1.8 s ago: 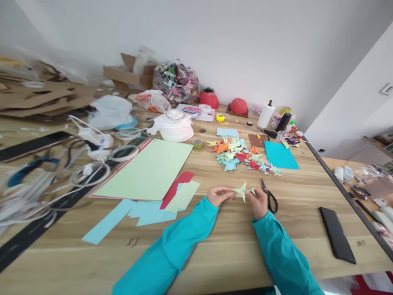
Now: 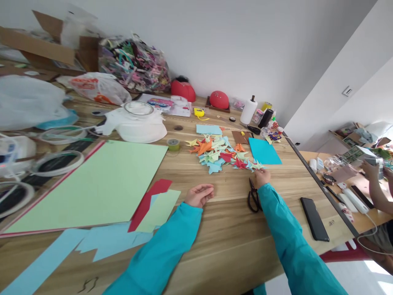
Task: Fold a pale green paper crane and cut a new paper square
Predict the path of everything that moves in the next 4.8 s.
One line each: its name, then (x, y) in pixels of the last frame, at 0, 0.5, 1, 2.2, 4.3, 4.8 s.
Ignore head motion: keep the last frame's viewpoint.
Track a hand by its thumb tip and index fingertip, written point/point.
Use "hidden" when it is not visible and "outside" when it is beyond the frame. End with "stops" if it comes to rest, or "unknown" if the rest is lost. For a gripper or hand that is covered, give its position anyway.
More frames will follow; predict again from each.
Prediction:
pale green paper sheet: (98, 184) (98, 184) (98, 184) (117, 175) (103, 191) (203, 229)
left hand: (214, 190)/(212, 186) (214, 191)/(212, 187) (200, 187)/(198, 185) (137, 188)/(131, 190) (149, 196)/(147, 194) (247, 231)/(248, 223)

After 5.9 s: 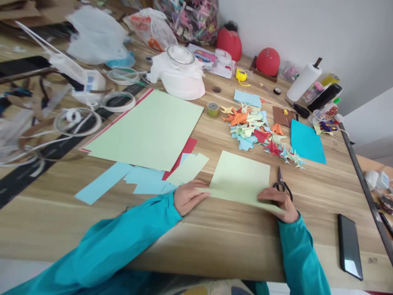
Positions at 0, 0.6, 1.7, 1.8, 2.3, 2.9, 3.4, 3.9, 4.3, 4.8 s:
pale green paper sheet: (239, 184) (243, 184) (242, 185) (242, 185) (244, 190) (245, 190) (242, 190) (240, 189) (241, 189) (243, 193)
left hand: (207, 194)/(211, 198) (214, 188)/(215, 180) (212, 189)/(218, 182) (221, 193)/(227, 184) (232, 217)/(240, 188) (235, 213)/(240, 187) (235, 214)/(239, 188) (237, 207)/(239, 189) (236, 206)/(240, 188) (233, 217)/(239, 188)
right hand: (266, 205)/(259, 198) (267, 190)/(279, 181) (265, 191)/(268, 185) (265, 191)/(268, 185) (267, 194)/(270, 187) (267, 193)/(272, 189) (266, 194)/(268, 190) (268, 192)/(267, 189) (269, 192)/(267, 190) (268, 193)/(271, 192)

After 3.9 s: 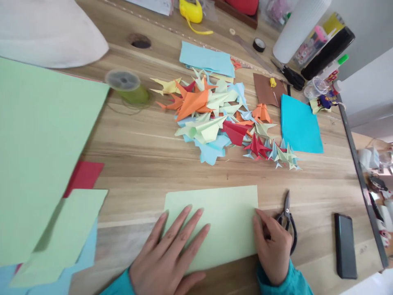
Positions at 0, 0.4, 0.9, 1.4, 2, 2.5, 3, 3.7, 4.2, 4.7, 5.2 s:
pale green paper sheet: (214, 226) (214, 225) (220, 226) (223, 226) (221, 226) (222, 226) (214, 226) stops
left hand: (208, 267)/(212, 229) (207, 265)/(212, 228) (206, 275)/(212, 226) (209, 278)/(212, 226) (208, 277)/(211, 225) (208, 275)/(211, 224) (211, 268)/(212, 226) stops
right hand: (257, 221)/(255, 212) (258, 220)/(255, 211) (257, 220)/(260, 211) (259, 219)/(263, 210) (257, 219)/(260, 211) (257, 218)/(260, 211) (256, 220)/(255, 211) (256, 221)/(258, 210) (258, 219)/(256, 213) (258, 218)/(256, 213) (262, 220)/(262, 212)

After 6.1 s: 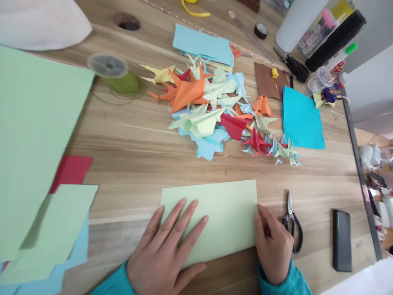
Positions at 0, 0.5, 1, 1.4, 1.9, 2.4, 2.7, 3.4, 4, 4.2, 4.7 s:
pale green paper sheet: (211, 221) (213, 222) (216, 218) (219, 210) (220, 206) (218, 208) (219, 209) (218, 210) (219, 216) stops
left hand: (208, 261)/(208, 219) (208, 263)/(209, 220) (211, 258)/(210, 216) (207, 244)/(211, 210) (208, 229)/(212, 202) (203, 231)/(212, 202) (202, 241)/(212, 204) (202, 241)/(213, 205) (202, 261)/(213, 216) (201, 265)/(212, 217) (197, 266)/(206, 216)
right hand: (258, 217)/(258, 207) (264, 215)/(263, 203) (249, 205)/(251, 186) (242, 208)/(251, 184) (243, 208)/(252, 182) (239, 216)/(253, 183) (237, 221)/(253, 183) (237, 220)/(253, 183) (240, 216)/(252, 185) stops

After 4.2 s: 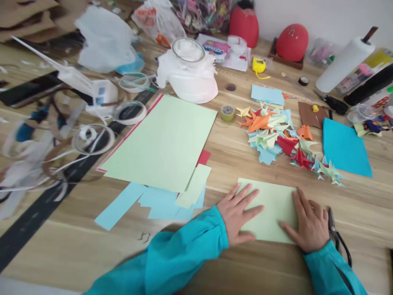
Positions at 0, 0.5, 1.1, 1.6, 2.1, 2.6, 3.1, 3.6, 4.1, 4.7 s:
pale green paper sheet: (268, 211) (268, 210) (268, 211) (267, 210) (266, 210) (270, 210) (270, 209) (270, 210) (269, 210) (271, 198)
left hand: (256, 239)/(264, 207) (256, 237)/(262, 204) (251, 237)/(260, 214) (250, 234)/(260, 212) (250, 230)/(261, 212) (248, 225)/(262, 212) (249, 224)/(260, 211) (249, 224)/(260, 209) (249, 223)/(261, 210) (254, 215)/(265, 203)
right hand: (282, 219)/(295, 192) (282, 220)/(295, 192) (282, 220)/(295, 192) (282, 219)/(295, 192) (282, 220)/(295, 192) (295, 214)/(303, 194) (254, 260)/(269, 223) (261, 262)/(275, 227) (277, 261)/(284, 236) (263, 238)/(271, 215)

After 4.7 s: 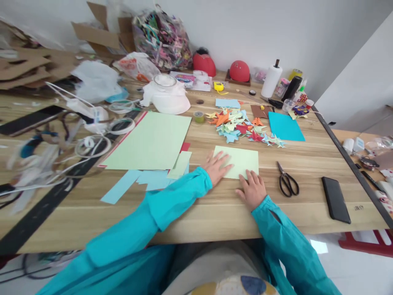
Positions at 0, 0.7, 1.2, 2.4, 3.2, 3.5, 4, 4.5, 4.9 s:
pale green paper sheet: (236, 162) (235, 162) (235, 163) (227, 158) (224, 158) (231, 156) (238, 151) (225, 159) (234, 154)
left hand: (227, 177)/(234, 167) (216, 191)/(219, 176) (211, 184)/(213, 174) (225, 171)/(227, 172) (230, 172)/(231, 170) (229, 169)/(228, 170) (203, 155)/(206, 154) (234, 171)/(233, 172) (217, 164)/(219, 162)
right hand: (236, 190)/(240, 175) (236, 193)/(241, 178) (237, 190)/(241, 178) (236, 174)/(238, 177) (234, 172)/(230, 172) (241, 170)/(235, 170) (253, 163)/(246, 161) (239, 172)/(232, 171) (251, 163)/(244, 162)

